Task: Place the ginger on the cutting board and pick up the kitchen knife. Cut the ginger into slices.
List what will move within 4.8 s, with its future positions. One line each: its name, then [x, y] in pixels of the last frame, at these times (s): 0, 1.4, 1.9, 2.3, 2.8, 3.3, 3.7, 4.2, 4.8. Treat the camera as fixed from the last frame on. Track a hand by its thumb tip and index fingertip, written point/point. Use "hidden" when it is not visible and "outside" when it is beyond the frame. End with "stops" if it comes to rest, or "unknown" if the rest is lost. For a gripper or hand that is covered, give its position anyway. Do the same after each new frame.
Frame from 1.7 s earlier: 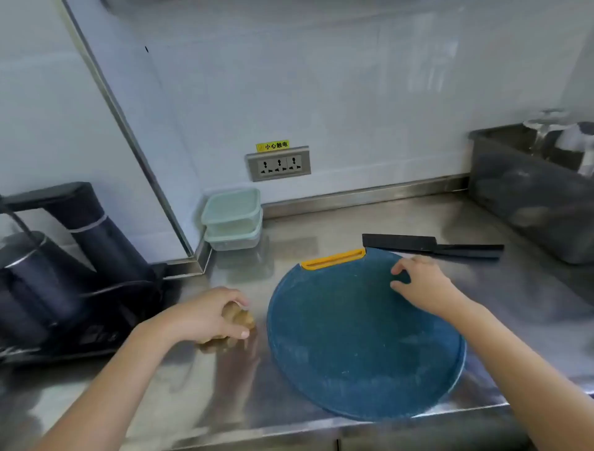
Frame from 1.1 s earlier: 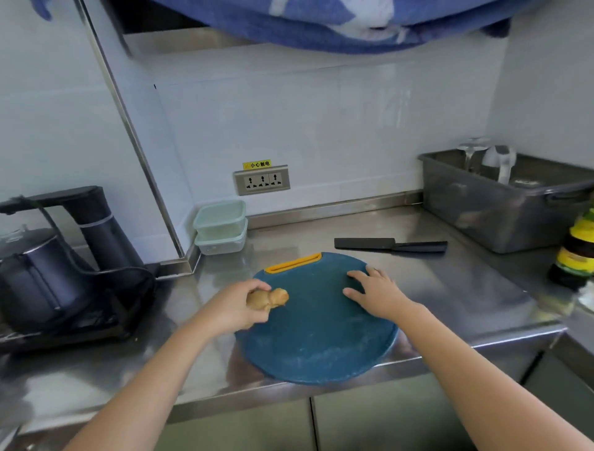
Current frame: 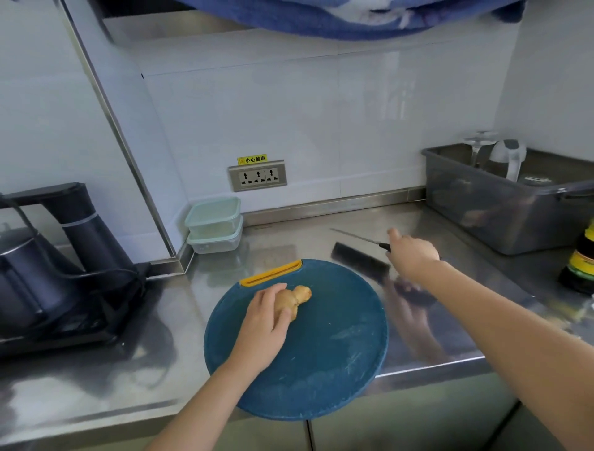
large ginger root: [286, 303] [281, 306] [282, 307] [282, 306] [284, 307] [250, 301] [243, 312] stops
black kitchen knife: [382, 245] [314, 300] [312, 303] [307, 303] [313, 310] [363, 286] [359, 296] [359, 298] [343, 318]
small ginger knob: hidden hidden hidden hidden hidden [308, 294] [308, 291] [316, 307] [321, 311]
left hand: [288, 304]/[288, 282] [295, 305]/[289, 286] [295, 305]/[292, 286] [293, 304]/[288, 286] [293, 306]/[288, 287] [268, 301]/[256, 283] [322, 289]/[297, 276] [322, 318]/[332, 301] [328, 318]/[328, 306]
right hand: [392, 250]/[393, 238] [316, 300]/[300, 267] [311, 303]/[299, 269] [309, 306]/[292, 269] [313, 312]/[299, 276] [362, 294]/[373, 302] [358, 302]/[364, 306] [359, 302]/[366, 303] [341, 304]/[357, 339]

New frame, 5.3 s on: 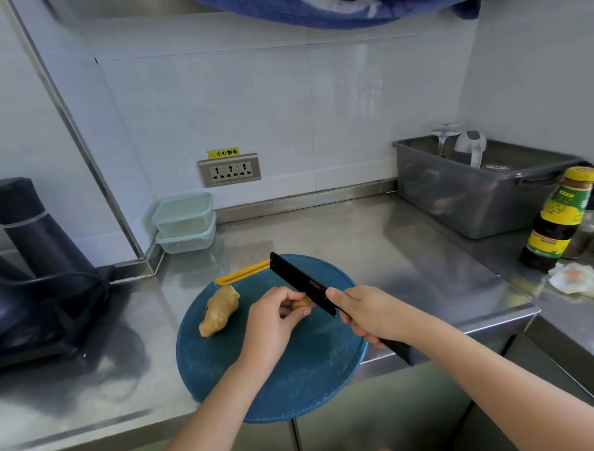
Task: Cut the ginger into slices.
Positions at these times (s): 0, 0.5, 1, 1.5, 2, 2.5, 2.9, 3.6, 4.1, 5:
black kitchen knife: [328, 300] [330, 300] [328, 303] [335, 304] [326, 306] [321, 304] [313, 304] [325, 295] [322, 304] [319, 307]
right hand: [326, 287]/[346, 319] [329, 286]/[347, 318] [327, 289]/[345, 322] [333, 290]/[353, 324] [324, 294]/[341, 325] [316, 289]/[335, 321] [309, 290]/[325, 321] [325, 280]/[340, 314] [320, 289]/[338, 324] [317, 292]/[336, 327]

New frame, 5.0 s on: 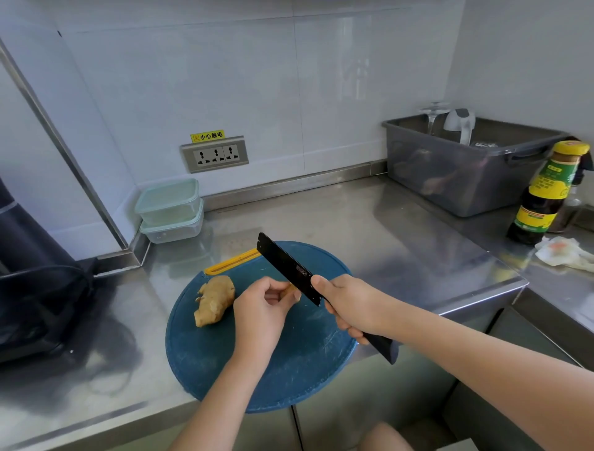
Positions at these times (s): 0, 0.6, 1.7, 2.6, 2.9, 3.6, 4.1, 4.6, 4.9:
black kitchen knife: [316, 290] [306, 288] [298, 290] [316, 292] [316, 297] [312, 299] [302, 290] [330, 315] [321, 309]
left hand: [300, 292]/[295, 289] [296, 290]/[291, 289] [295, 288]/[290, 285] [287, 282]/[287, 283] [288, 282]/[287, 286] [288, 285]/[289, 292] [285, 285]/[288, 292] [294, 293]/[292, 292] [290, 291]/[288, 292]
right hand: [312, 275]/[333, 309] [303, 274]/[320, 307] [296, 278]/[310, 311] [316, 274]/[333, 309] [314, 280]/[331, 315] [315, 286]/[326, 313] [298, 274]/[313, 307] [325, 300]/[347, 337] [314, 292]/[335, 329]

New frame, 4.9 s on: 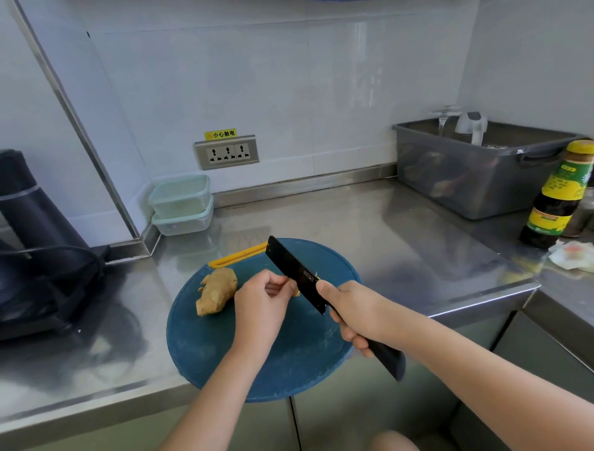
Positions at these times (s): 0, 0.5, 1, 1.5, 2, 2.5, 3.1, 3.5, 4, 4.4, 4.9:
black kitchen knife: [323, 299] [295, 283] [322, 290] [318, 293] [307, 289] [316, 298] [304, 289] [313, 300] [299, 291] [305, 305] [294, 295]
left hand: [293, 282]/[291, 283] [289, 280]/[290, 282] [290, 280]/[289, 282] [290, 281]/[289, 280] [289, 281]/[289, 277] [290, 284]/[289, 280] [289, 282]/[288, 281] [289, 284]/[285, 283] [286, 281]/[283, 281] [285, 284]/[283, 283] [281, 279]/[280, 277]
right hand: [317, 282]/[336, 318] [293, 271]/[307, 300] [319, 271]/[338, 310] [316, 277]/[335, 313] [306, 275]/[320, 308] [315, 281]/[333, 318] [302, 271]/[317, 307] [311, 283]/[330, 319] [293, 274]/[307, 310] [299, 289]/[316, 328] [290, 283]/[304, 317]

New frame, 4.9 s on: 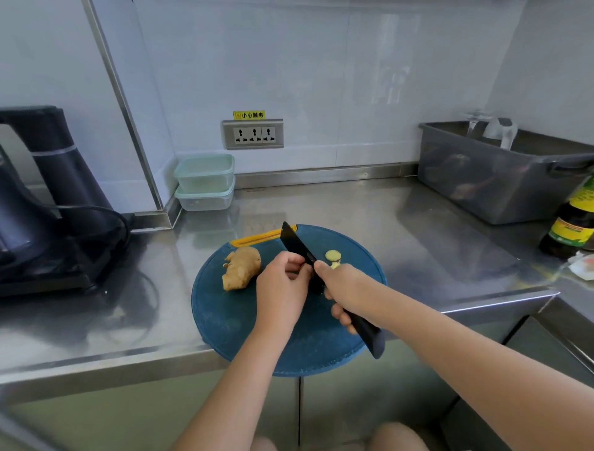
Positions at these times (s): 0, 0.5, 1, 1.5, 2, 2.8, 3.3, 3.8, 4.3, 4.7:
black kitchen knife: [320, 277] [350, 277] [344, 276] [346, 276] [350, 281] [351, 280] [346, 291] [348, 290] [354, 286] [353, 285]
small ginger knob: [307, 271] [311, 272] [312, 272] [311, 271] [313, 274] [314, 276] [314, 273] [319, 276] stops
left hand: [307, 262]/[306, 259] [310, 266]/[308, 261] [315, 267]/[309, 265] [316, 269]/[308, 264] [317, 271]/[310, 264] [318, 275]/[310, 259] [322, 275]/[311, 269] [319, 265]/[319, 288] [324, 270]/[322, 291] [324, 270]/[320, 289]
right hand: [317, 265]/[329, 300] [344, 257]/[362, 294] [340, 259]/[358, 296] [344, 259]/[364, 296] [348, 264]/[367, 300] [351, 265]/[364, 304] [344, 277]/[359, 313] [343, 274]/[359, 311] [350, 268]/[366, 306] [351, 268]/[366, 307]

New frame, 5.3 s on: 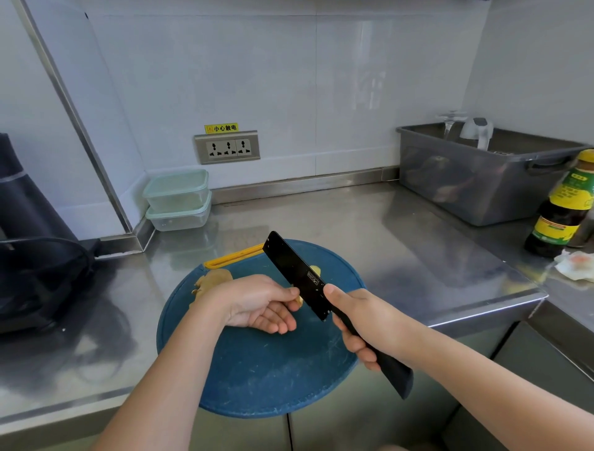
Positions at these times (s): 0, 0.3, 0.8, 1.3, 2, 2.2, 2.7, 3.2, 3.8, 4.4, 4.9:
black kitchen knife: [325, 305] [326, 304] [325, 301] [319, 300] [308, 289] [309, 292] [318, 305] [325, 309] [332, 325] stops
small ginger knob: [298, 300] [298, 299] [298, 297] [298, 298] [297, 297] [297, 297] [300, 296] [289, 294] [281, 324] [297, 309] [289, 300]
left hand: [300, 291]/[296, 310] [301, 291]/[295, 312] [300, 288]/[297, 314] [300, 289]/[297, 312] [299, 287]/[292, 308] [299, 287]/[294, 309] [302, 287]/[295, 306] [287, 293]/[287, 309] [274, 323]/[276, 341] [296, 317]/[299, 328] [295, 311]/[289, 312]
right hand: [322, 286]/[342, 326] [321, 285]/[340, 324] [319, 282]/[340, 321] [313, 282]/[332, 320] [302, 270]/[318, 305] [306, 274]/[321, 310] [313, 284]/[330, 320] [320, 287]/[340, 323] [324, 306]/[347, 346] stops

